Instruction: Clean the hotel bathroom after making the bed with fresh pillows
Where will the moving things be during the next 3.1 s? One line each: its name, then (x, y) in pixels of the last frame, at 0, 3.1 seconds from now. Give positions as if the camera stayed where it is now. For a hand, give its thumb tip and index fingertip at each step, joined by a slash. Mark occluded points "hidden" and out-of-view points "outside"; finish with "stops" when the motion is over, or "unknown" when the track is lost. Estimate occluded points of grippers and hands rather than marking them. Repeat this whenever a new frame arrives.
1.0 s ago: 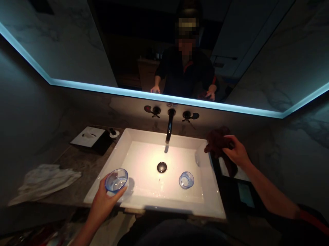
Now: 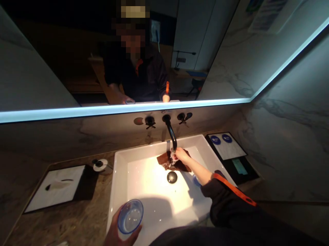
blue drinking glass: (131, 217) (170, 159)
brown cleaning cloth: (171, 161) (172, 196)
left hand: (137, 221)/(124, 206) (167, 152)/(168, 155)
right hand: (172, 151)/(175, 155) (171, 165)/(166, 163)

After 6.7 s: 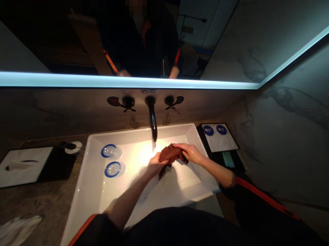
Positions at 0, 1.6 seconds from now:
brown cleaning cloth: (170, 156) (111, 212)
left hand: (166, 158)/(165, 154) (86, 242)/(96, 234)
right hand: (182, 152)/(174, 148) (140, 223)/(127, 233)

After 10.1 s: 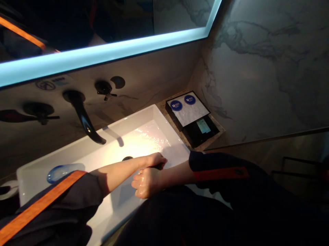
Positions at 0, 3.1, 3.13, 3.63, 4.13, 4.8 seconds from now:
brown cleaning cloth: (158, 166) (95, 171) (106, 147) outside (114, 170) (191, 96)
right hand: (139, 194)/(148, 192) (94, 154)/(91, 149) (108, 127)/(108, 121) outside (118, 178)/(111, 150) (189, 99)/(186, 94)

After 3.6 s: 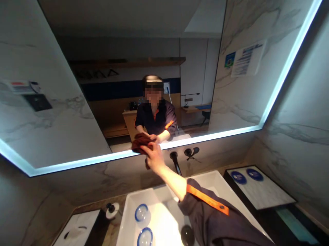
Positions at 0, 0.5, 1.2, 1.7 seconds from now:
brown cleaning cloth: (142, 144) (220, 214) (260, 169) (260, 179)
right hand: (150, 155)/(144, 146) (226, 221)/(213, 195) (258, 171)/(252, 166) (258, 174)/(251, 173)

